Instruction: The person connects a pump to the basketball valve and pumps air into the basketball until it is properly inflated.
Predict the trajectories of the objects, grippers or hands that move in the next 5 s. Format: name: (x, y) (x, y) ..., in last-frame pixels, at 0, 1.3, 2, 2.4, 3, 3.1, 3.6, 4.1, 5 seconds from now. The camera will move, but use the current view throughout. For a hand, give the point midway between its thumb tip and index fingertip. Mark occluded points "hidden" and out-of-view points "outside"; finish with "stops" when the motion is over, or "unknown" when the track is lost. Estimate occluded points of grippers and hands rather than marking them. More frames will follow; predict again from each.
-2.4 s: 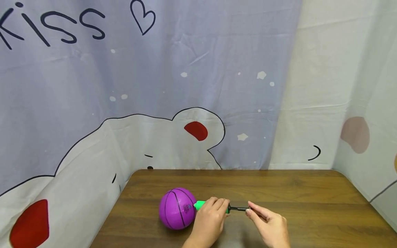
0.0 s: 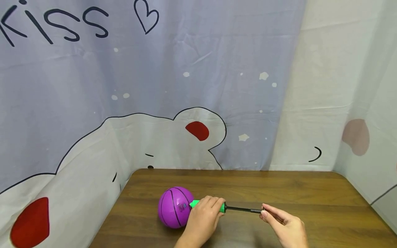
left hand: (222, 206) (223, 205) (226, 205) (228, 211) (222, 205) (222, 206) (227, 210) (221, 207) (229, 211)
right hand: (258, 205) (256, 203) (245, 204) (238, 207) (259, 206) (258, 206) (237, 207) (252, 206) (238, 208)

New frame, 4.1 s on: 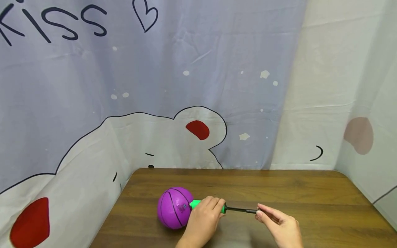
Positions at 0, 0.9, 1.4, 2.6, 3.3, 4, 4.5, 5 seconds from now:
green hand pump: (208, 207) (214, 210) (212, 209) (213, 211) (206, 207) (215, 212) (207, 205) (209, 208)
left hand: (222, 207) (229, 211) (226, 210) (227, 213) (221, 207) (230, 213) (221, 205) (224, 207)
right hand: (253, 206) (239, 208) (246, 207) (236, 210) (256, 209) (236, 210) (255, 204) (248, 208)

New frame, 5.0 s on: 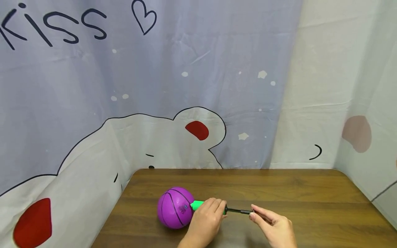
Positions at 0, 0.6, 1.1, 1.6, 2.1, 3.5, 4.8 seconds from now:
left hand: (224, 206) (228, 211) (220, 204) (227, 209) (225, 211) (223, 209) (227, 214)
right hand: (247, 207) (238, 208) (254, 204) (238, 207) (242, 208) (244, 208) (239, 212)

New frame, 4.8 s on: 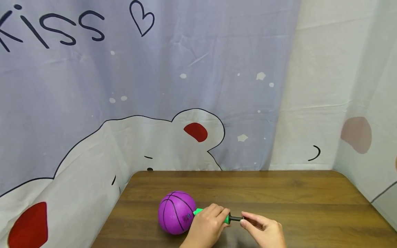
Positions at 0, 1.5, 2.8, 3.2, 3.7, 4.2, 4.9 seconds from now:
green hand pump: (212, 216) (211, 216) (211, 217) (202, 210) (205, 212) (210, 216) (204, 210)
left hand: (227, 216) (226, 216) (226, 219) (218, 210) (221, 211) (226, 216) (219, 208)
right hand: (239, 215) (239, 215) (234, 217) (252, 212) (245, 215) (232, 214) (253, 211)

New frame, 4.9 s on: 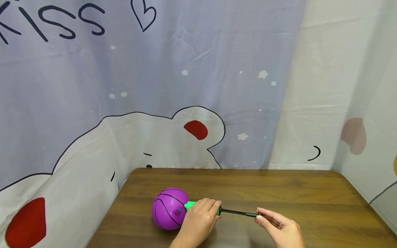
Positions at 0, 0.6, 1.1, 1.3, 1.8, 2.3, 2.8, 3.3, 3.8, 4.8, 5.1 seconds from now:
purple mini basketball: (171, 209) (171, 209) (171, 209) (171, 209) (171, 209) (171, 209) (171, 209) (171, 209) (171, 209) (178, 218) (178, 217)
green hand pump: (203, 208) (212, 215) (204, 210) (203, 210) (208, 214) (210, 216) (203, 210) (211, 216) (215, 216) stops
left hand: (218, 207) (228, 215) (220, 210) (219, 209) (224, 213) (226, 217) (219, 209) (227, 216) (220, 210) (193, 210) (193, 209)
right hand: (253, 210) (233, 213) (247, 211) (253, 210) (239, 213) (237, 215) (252, 211) (233, 214) (235, 211) (233, 211) (222, 213)

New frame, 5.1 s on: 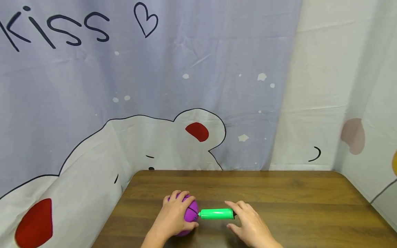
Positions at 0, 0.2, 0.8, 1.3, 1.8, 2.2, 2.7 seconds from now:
green hand pump: (217, 214) (216, 212) (216, 209) (220, 210) (252, 196) (264, 203) (269, 211)
right hand: (223, 213) (224, 211) (207, 209) (213, 210) (248, 193) (255, 199) (260, 207)

